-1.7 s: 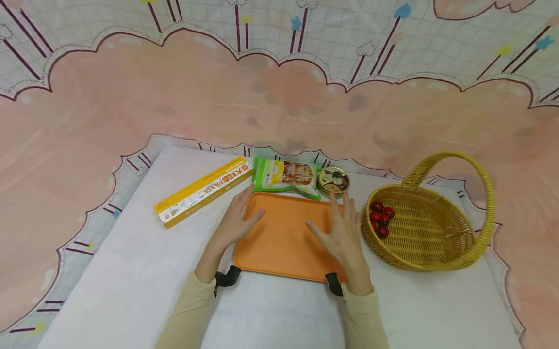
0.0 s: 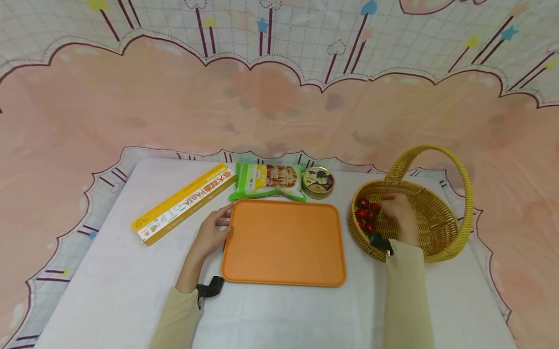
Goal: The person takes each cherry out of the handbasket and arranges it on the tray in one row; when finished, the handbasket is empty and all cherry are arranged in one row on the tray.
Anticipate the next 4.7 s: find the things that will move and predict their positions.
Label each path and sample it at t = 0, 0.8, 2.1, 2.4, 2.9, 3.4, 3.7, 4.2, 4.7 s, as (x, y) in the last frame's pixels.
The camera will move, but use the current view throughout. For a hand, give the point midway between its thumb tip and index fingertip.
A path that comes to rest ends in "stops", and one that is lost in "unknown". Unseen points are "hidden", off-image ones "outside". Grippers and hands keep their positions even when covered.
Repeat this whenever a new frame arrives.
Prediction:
red cherry: hidden (382, 197) (254, 217) (244, 224) stops
right hand: (374, 201) (374, 196) (247, 218) (238, 225) (237, 226) (239, 226) (259, 214) (321, 192) unknown

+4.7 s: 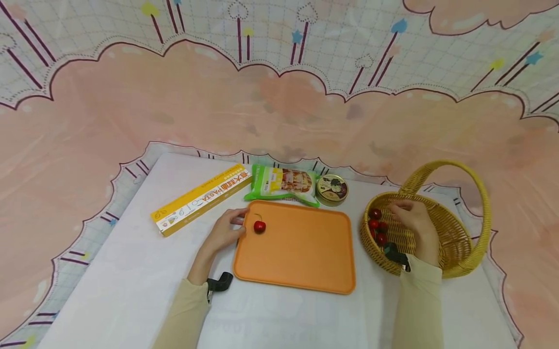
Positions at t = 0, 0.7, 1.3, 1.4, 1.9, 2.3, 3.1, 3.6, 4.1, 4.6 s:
red cherry: (383, 227) (382, 226) (384, 215) (377, 209) (360, 201) (308, 215) (272, 228) stops

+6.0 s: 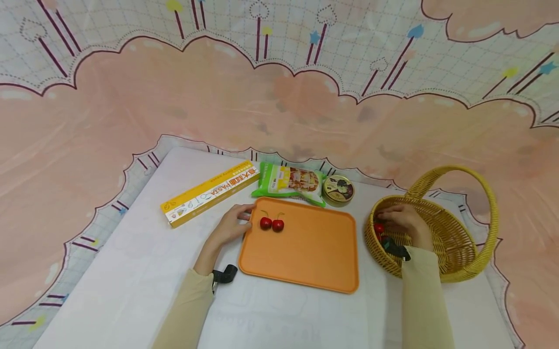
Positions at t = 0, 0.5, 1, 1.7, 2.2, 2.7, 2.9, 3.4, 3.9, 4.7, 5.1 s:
dark red cherry: (381, 216) (390, 219) (403, 215) (359, 212) (300, 224) (293, 227) stops
right hand: (373, 214) (381, 213) (395, 209) (355, 208) (297, 219) (289, 223) (288, 222) (289, 223) (288, 223) (309, 212) (336, 201)

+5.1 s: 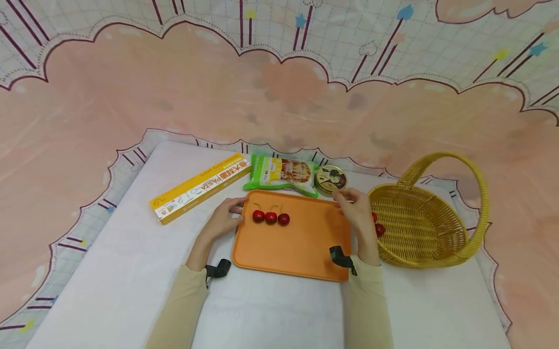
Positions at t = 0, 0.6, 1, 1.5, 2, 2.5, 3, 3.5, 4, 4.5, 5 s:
red cherry: (374, 217) (374, 217) (374, 217) (371, 217) (380, 206) (385, 204) (379, 198) (356, 198) (325, 205) (303, 216) (297, 219)
right hand: (328, 192) (374, 194) (366, 207) (362, 212) (372, 203) (377, 200) (374, 196) (351, 196) (319, 204) (297, 215) (291, 218)

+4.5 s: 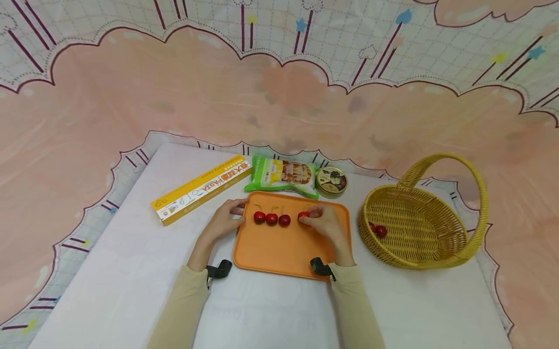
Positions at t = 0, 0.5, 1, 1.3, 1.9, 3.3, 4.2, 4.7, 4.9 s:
dark red cherry: (381, 232) (381, 232) (381, 232) (381, 232) (381, 232) (381, 232) (374, 218) (372, 210) (369, 205)
right hand: (298, 216) (292, 219) (293, 216) (296, 215) (329, 201) (372, 218) (370, 215) (366, 204) (364, 202)

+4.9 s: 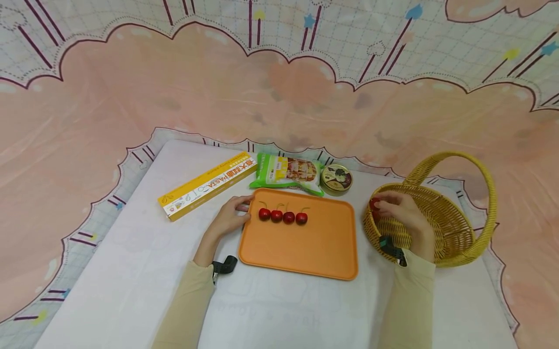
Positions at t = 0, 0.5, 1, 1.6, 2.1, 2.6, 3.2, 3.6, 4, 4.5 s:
dark red cherry: (375, 204) (356, 199) (329, 206) (318, 215) (313, 219) stops
right hand: (370, 200) (351, 197) (322, 202) (312, 211) (307, 215) (309, 213) (327, 197) (356, 189) (373, 197) (372, 207)

